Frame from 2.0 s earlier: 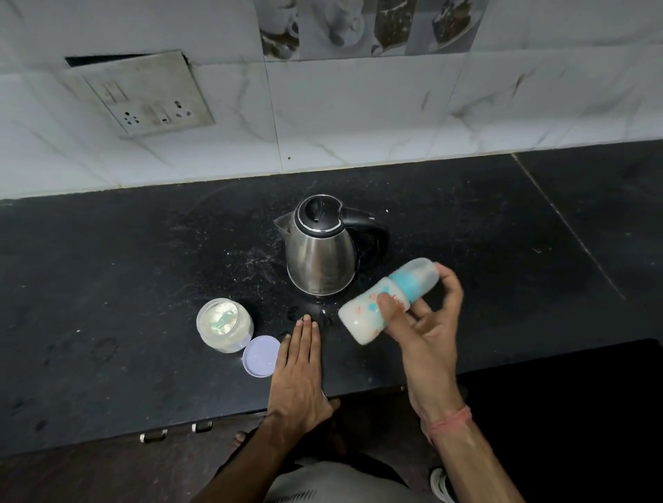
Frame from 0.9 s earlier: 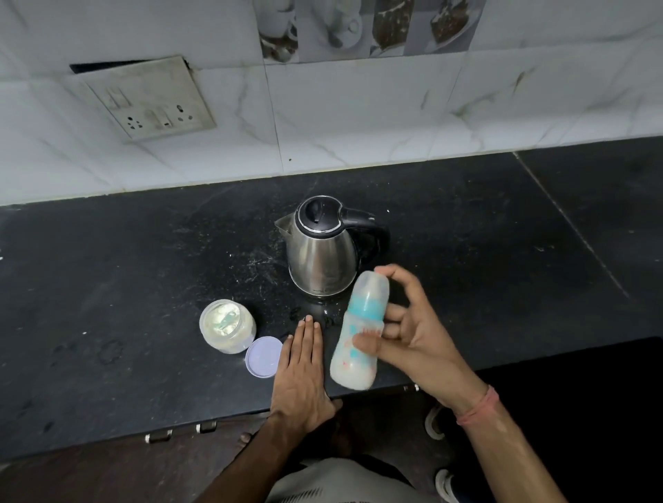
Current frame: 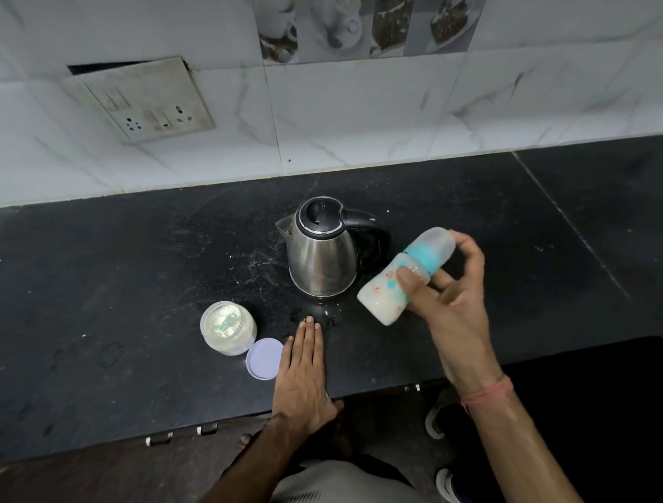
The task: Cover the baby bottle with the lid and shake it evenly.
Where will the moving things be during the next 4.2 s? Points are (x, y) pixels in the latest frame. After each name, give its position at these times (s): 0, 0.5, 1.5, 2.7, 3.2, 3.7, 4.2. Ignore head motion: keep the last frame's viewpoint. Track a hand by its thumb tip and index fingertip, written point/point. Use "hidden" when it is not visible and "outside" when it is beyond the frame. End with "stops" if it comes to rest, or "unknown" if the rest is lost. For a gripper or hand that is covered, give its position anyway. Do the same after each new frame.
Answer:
baby bottle with blue collar: (406, 277) (364, 321) (361, 317) (359, 310) (396, 262) (363, 293) (389, 283)
left hand: (347, 397)/(314, 327) (347, 396)/(314, 327) (344, 396)/(317, 326) (368, 398)/(320, 325) stops
right hand: (397, 277)/(436, 238) (359, 324)/(377, 265) (359, 324)/(378, 259) (351, 318)/(384, 254) (396, 264)/(426, 219) (360, 298)/(386, 237) (385, 280)/(423, 241)

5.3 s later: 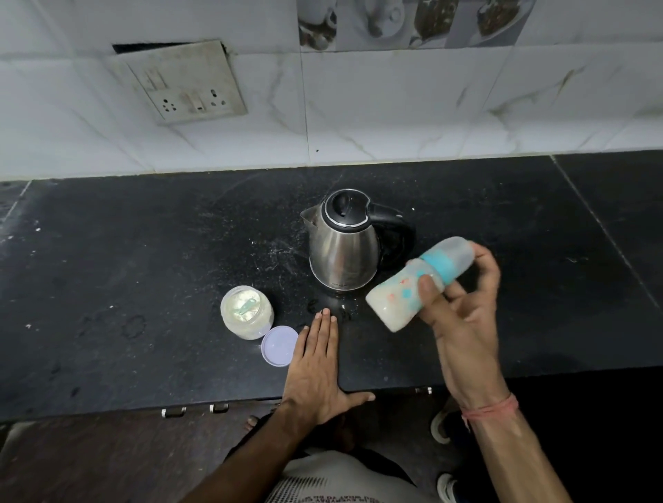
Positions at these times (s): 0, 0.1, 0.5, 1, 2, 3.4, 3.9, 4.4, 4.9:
baby bottle with blue collar: (420, 284) (383, 313) (373, 315) (423, 286) (434, 278) (428, 273) (393, 298) (417, 276) (415, 297)
right hand: (418, 285)/(453, 246) (381, 313)/(413, 258) (371, 322)/(400, 260) (426, 280)/(459, 252) (435, 277)/(477, 248) (429, 272)/(466, 236) (394, 292)/(429, 245) (413, 272)/(462, 233) (416, 292)/(458, 255)

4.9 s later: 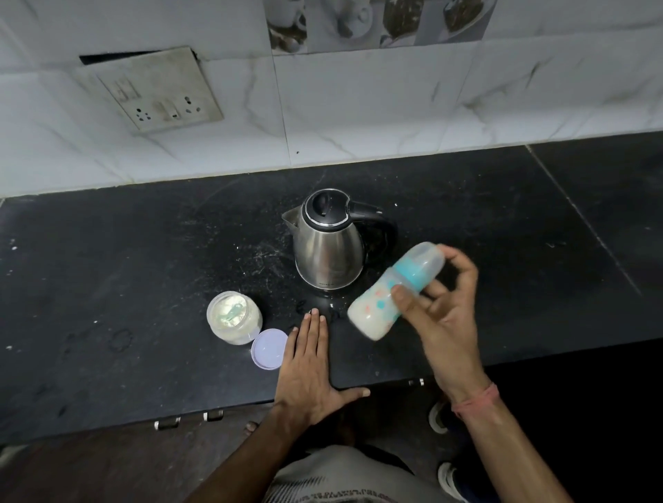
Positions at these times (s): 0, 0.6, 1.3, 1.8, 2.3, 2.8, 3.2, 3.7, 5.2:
baby bottle with blue collar: (396, 291) (401, 285) (417, 271) (365, 309) (369, 307) (367, 317) (392, 302) (368, 336) (381, 308)
left hand: (372, 387)/(319, 319) (367, 374)/(318, 317) (360, 368)/(316, 318) (362, 370)/(322, 316) (362, 370)/(321, 317) (362, 369)/(322, 319) (362, 368)/(319, 318) (361, 371)/(318, 318) (349, 352)/(319, 313)
right hand: (395, 286)/(435, 248) (399, 281)/(438, 244) (410, 269)/(456, 232) (364, 306)/(395, 252) (366, 308)/(397, 254) (364, 316)/(396, 259) (396, 299)/(427, 255) (375, 324)/(402, 275) (366, 322)/(389, 288)

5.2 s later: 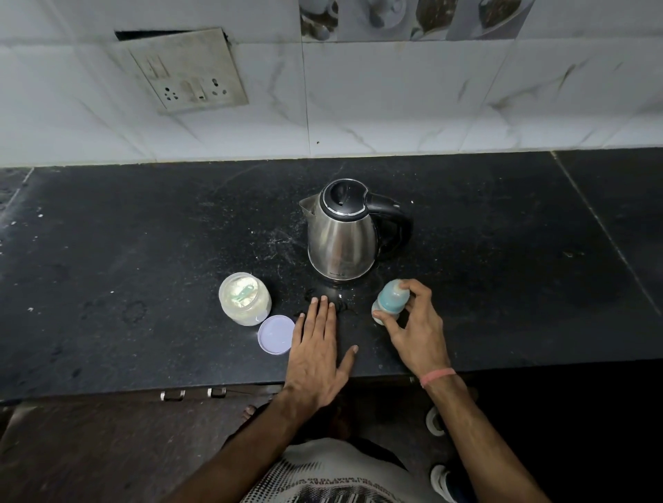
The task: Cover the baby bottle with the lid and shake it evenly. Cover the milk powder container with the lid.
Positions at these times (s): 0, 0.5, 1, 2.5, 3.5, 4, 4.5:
round lavender lid: (277, 335) (278, 330) (279, 333) (254, 300) (267, 306) stops
clear milk powder container: (245, 299) (245, 299) (245, 299) (252, 317) (268, 323) (266, 323) hidden
left hand: (354, 342)/(327, 302) (320, 341)/(292, 319) (297, 341)/(260, 331) (278, 321)/(240, 296) (291, 323)/(248, 313) (296, 329)/(258, 292) (300, 324)/(263, 301)
right hand: (374, 314)/(399, 282) (369, 301)/(392, 285) (307, 342)/(298, 313) (259, 325)/(230, 286) (278, 317)/(249, 285) (288, 319)/(232, 306) (249, 327)/(251, 296)

